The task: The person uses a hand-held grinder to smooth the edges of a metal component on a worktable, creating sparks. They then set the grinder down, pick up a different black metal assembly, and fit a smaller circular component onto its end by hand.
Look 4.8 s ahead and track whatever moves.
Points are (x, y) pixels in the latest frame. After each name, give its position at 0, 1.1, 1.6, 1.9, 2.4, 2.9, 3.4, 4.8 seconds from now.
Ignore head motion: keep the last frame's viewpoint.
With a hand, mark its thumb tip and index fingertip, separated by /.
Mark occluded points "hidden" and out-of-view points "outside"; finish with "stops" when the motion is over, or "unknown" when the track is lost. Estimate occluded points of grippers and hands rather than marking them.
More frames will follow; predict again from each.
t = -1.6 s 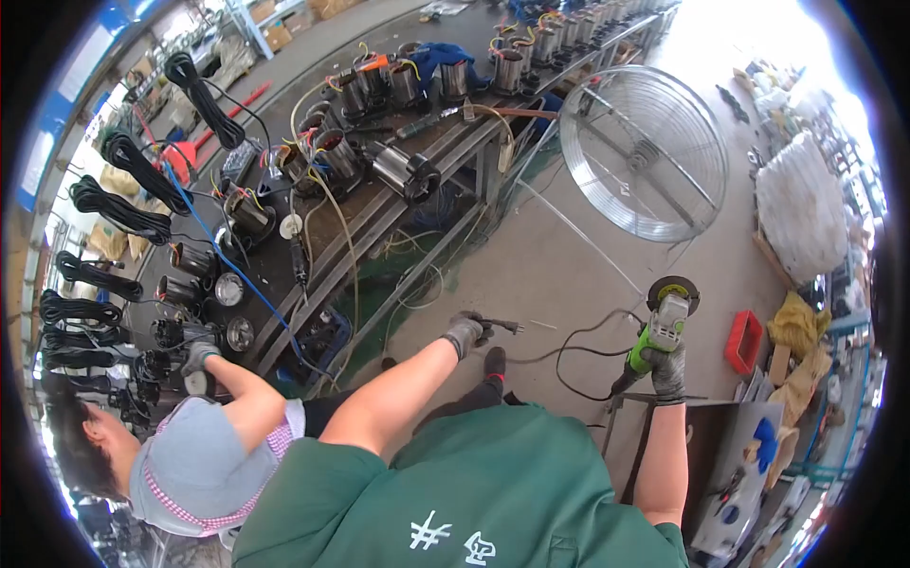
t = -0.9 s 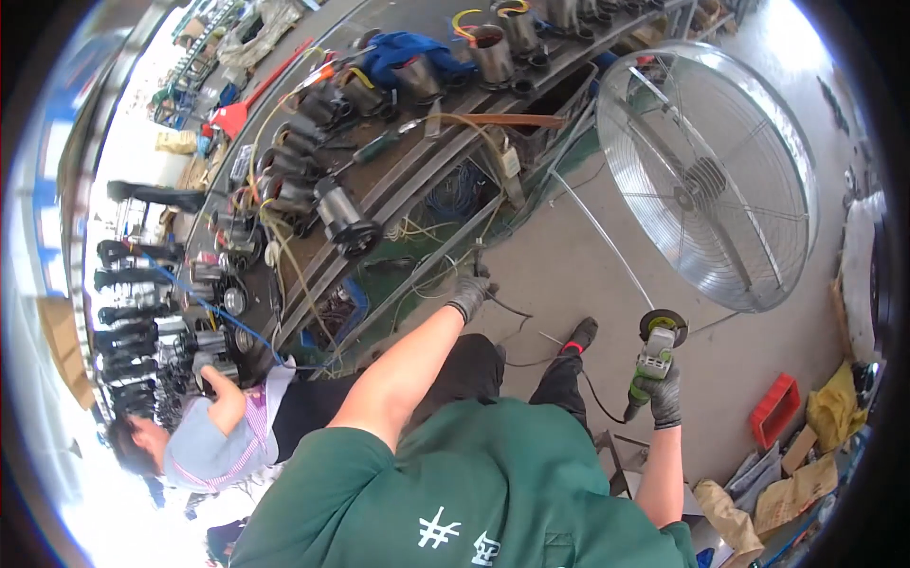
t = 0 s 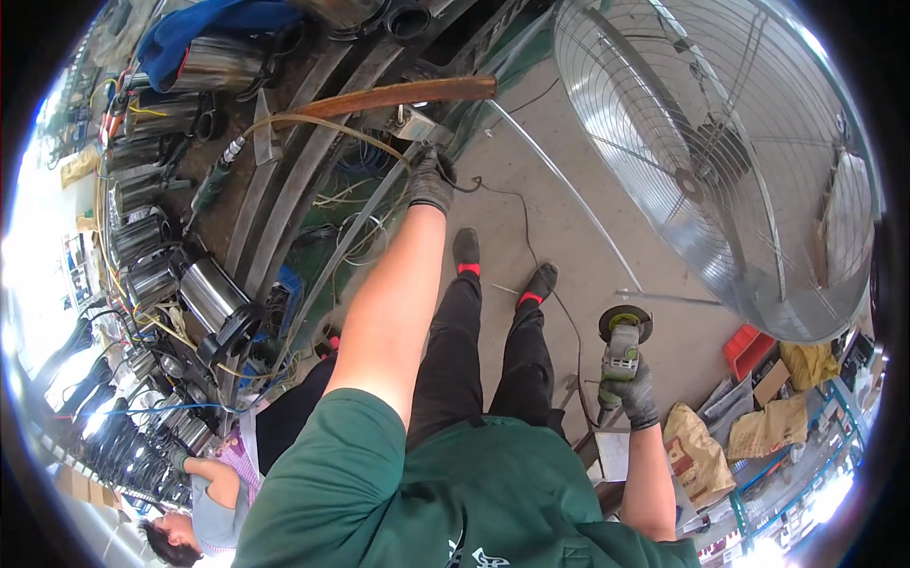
green angle grinder: (621, 355) (615, 334) (616, 332) (614, 334) (618, 332) (623, 331) (621, 332) (641, 291)
black power plug with cord: (434, 156) (429, 145) (421, 145) (420, 144) (418, 144) (418, 147) (420, 145) (450, 131)
left hand: (428, 143)/(427, 146) (429, 141)/(424, 145) (422, 139)/(414, 146) (422, 138)/(413, 144) (419, 141)/(411, 140) (425, 140)/(414, 143) (426, 137)/(414, 140) (497, 253)/(499, 243)
right hand: (603, 386)/(614, 351) (596, 370)/(610, 335) (598, 369)/(609, 332) (595, 371)/(610, 333) (598, 368)/(609, 332) (605, 365)/(610, 336) (604, 364)/(610, 336) (618, 330)/(617, 281)

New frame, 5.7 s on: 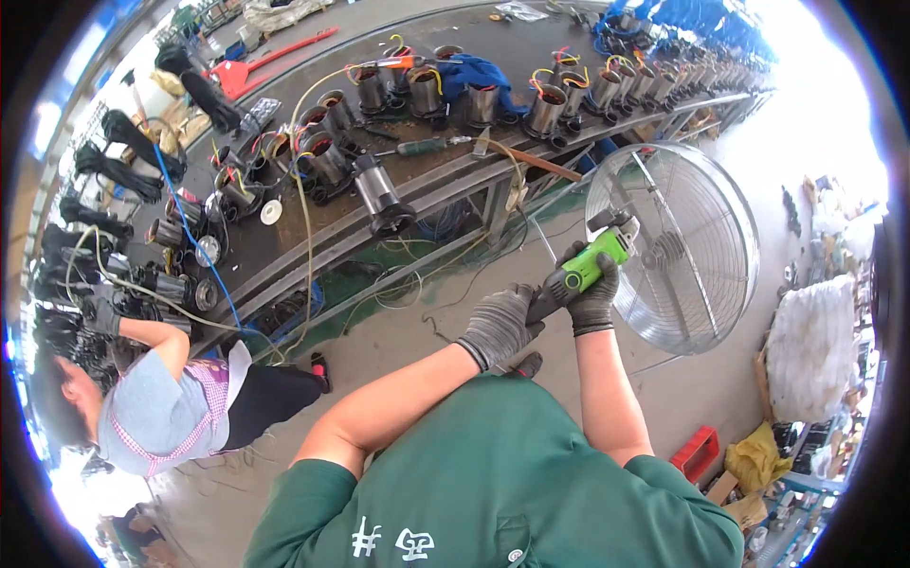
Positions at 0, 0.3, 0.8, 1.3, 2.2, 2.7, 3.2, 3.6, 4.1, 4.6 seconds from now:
green angle grinder: (583, 267) (546, 270) (520, 273) (477, 280) (433, 307) (420, 305) (424, 304) (418, 298) (414, 292) (414, 292)
left hand: (538, 322)/(528, 291) (486, 337)/(478, 315) (481, 348)/(482, 320) (469, 319)/(474, 303) (437, 304)/(438, 294) (430, 300)/(427, 292) (432, 298)/(432, 292) (428, 292)/(424, 282) (422, 292)/(419, 279) (421, 291)/(417, 278)
right hand: (602, 258)/(583, 246) (548, 266)/(541, 259) (505, 275)/(520, 266) (456, 299)/(481, 285) (413, 358)/(442, 343) (403, 354)/(425, 344) (417, 353)/(432, 347) (403, 347)/(420, 340) (396, 346)/(410, 338) (395, 342)/(408, 335)

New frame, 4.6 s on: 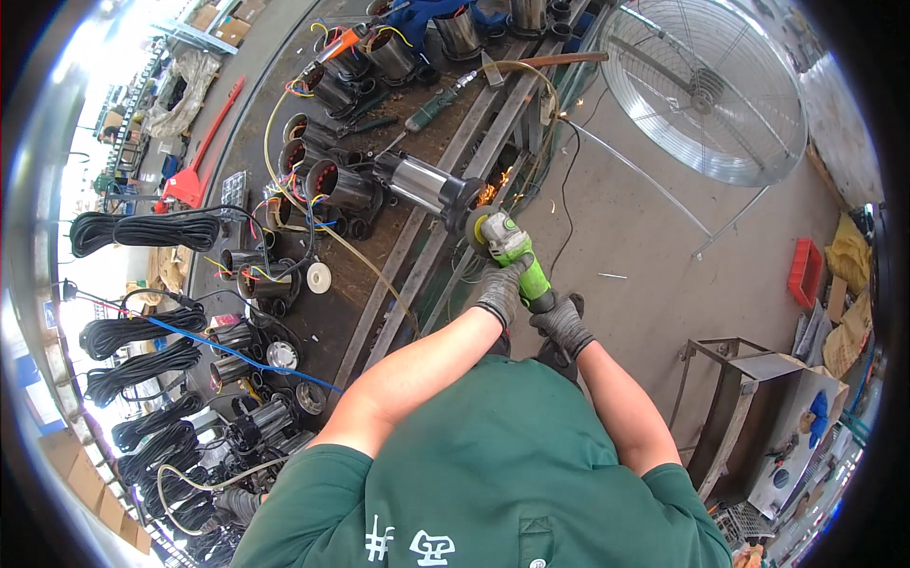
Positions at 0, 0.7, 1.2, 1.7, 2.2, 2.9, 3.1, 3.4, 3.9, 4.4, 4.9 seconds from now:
steel pump body with black base: (429, 187) (429, 187) (429, 187) (427, 190) (441, 181) stops
left hand: (529, 255)/(514, 244) (528, 257)/(514, 244) (532, 267)/(523, 252) (424, 212)/(435, 181) (435, 185)/(441, 173) (444, 176)/(447, 168) stops
right hand: (530, 321)/(536, 305) (534, 318)/(541, 300) (541, 322)/(547, 305) (552, 324)/(559, 304) (546, 320)/(553, 298) (538, 312)/(546, 291) (537, 311)/(544, 289) (535, 312)/(542, 291) (532, 317)/(536, 298) stops

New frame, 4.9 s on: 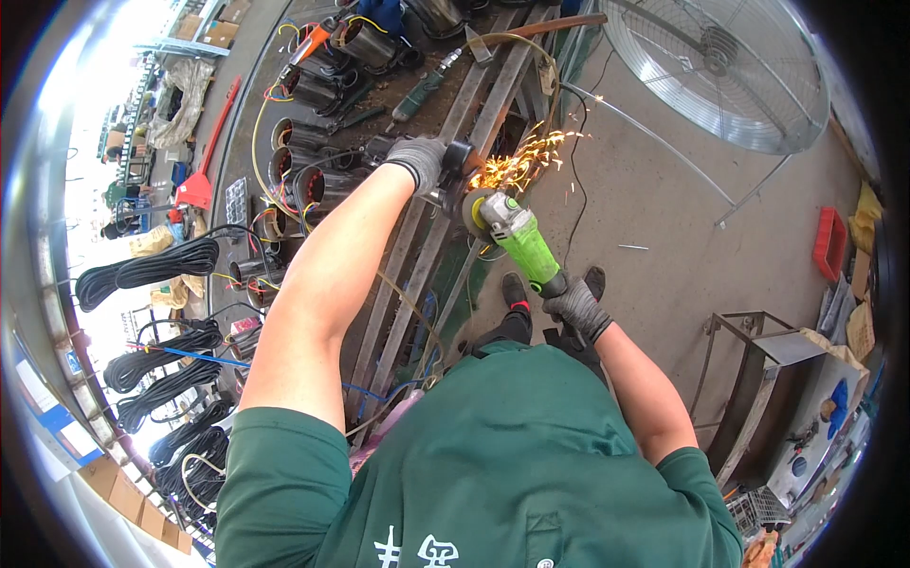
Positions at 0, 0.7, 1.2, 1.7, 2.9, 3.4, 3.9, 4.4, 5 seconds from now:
green angle grinder: (520, 241) (533, 242) (603, 232) (677, 224) (666, 114) (647, 86) (682, 68) (722, 118) (730, 161)
steel pump body with black base: (429, 165) (430, 171) (430, 183) (416, 189) stops
blue test lead with red clip: (199, 356) (199, 356) (199, 356) (199, 356) (189, 387) (194, 412) (282, 366) (328, 322) (308, 316)
coiled black cable with end cap: (149, 268) (149, 268) (149, 268) (149, 268) (149, 268) (149, 268) (149, 268) (177, 227) (173, 229)
left hand: (436, 170)/(438, 156) (430, 176)/(433, 162) (450, 185)/(456, 165) (423, 252)/(410, 231) (100, 318)/(107, 314) (120, 353)/(132, 334) (225, 293)/(217, 286) (262, 253)/(259, 248) (249, 243)/(254, 240)
right hand: (541, 306)/(545, 290) (556, 312)/(552, 298) (618, 312)/(610, 279) (670, 297)/(669, 259) (651, 229)/(642, 173) (656, 181)/(641, 135) (682, 166)/(672, 122) (702, 218)/(702, 172) (708, 258)/(710, 215)

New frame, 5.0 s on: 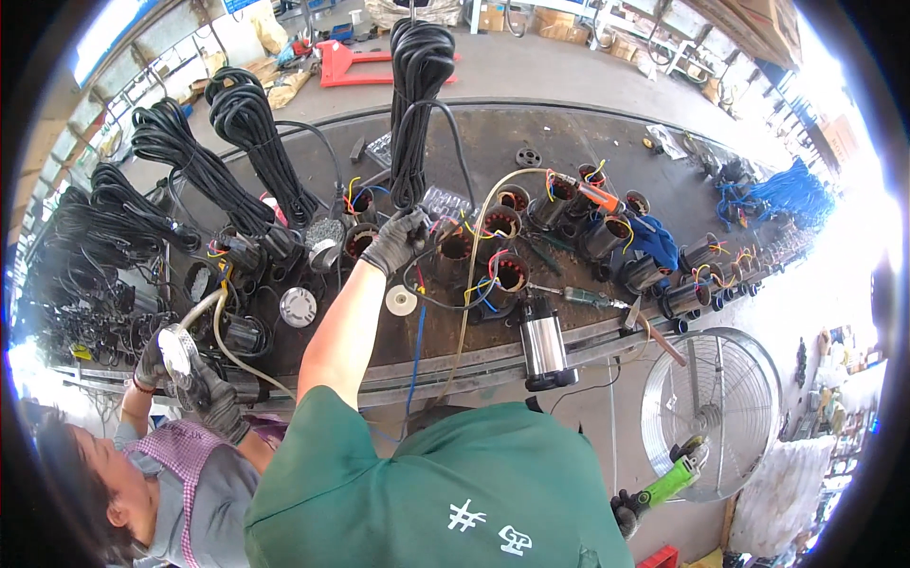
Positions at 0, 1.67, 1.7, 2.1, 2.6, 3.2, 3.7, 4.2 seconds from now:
green angle grinder: (671, 479) (663, 462) (663, 462) (654, 463) (646, 462) (644, 461) (639, 465) (635, 467)
blue test lead with red clip: (419, 334) (440, 385) (440, 385) (438, 383) (428, 380) (424, 372) (425, 379) (414, 372)
coiled black cable with end cap: (414, 114) (430, 149) (429, 147) (424, 145) (412, 141) (404, 130) (412, 139) (394, 126)
left hand: (422, 212)/(423, 215) (410, 272)/(427, 270) (411, 273)/(428, 270) (416, 271)/(421, 259) (412, 258)/(422, 264) (405, 254)/(400, 250) (415, 259)/(415, 269) (404, 252)/(404, 253)
right hand: (621, 512)/(636, 494) (625, 496)/(636, 476) (626, 496)/(637, 476) (620, 497)/(631, 478) (613, 497)/(625, 479) (611, 497)/(623, 478) (607, 502)/(615, 485) (597, 506)/(607, 490)

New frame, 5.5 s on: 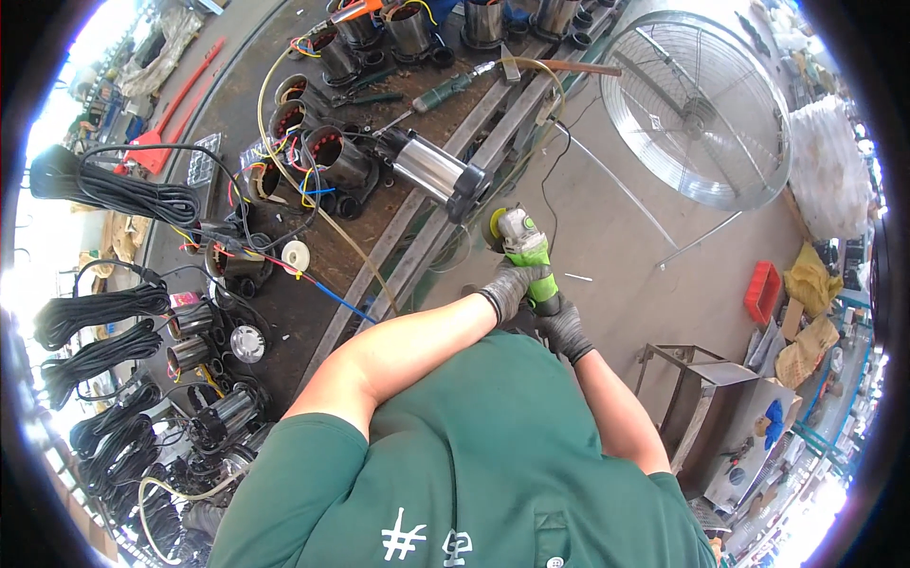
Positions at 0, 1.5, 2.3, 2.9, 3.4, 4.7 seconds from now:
green angle grinder: (529, 256) (510, 253) stops
left hand: (548, 268)/(539, 252) (532, 263)/(519, 249) (530, 260)/(516, 249) (532, 260)/(518, 249) (540, 264)/(525, 253) (528, 258)/(513, 248)
right hand: (533, 317)/(542, 300) (513, 316)/(512, 294) (514, 315)/(513, 292) (515, 317)/(514, 292) (519, 318)/(518, 297) (515, 311)/(517, 292)

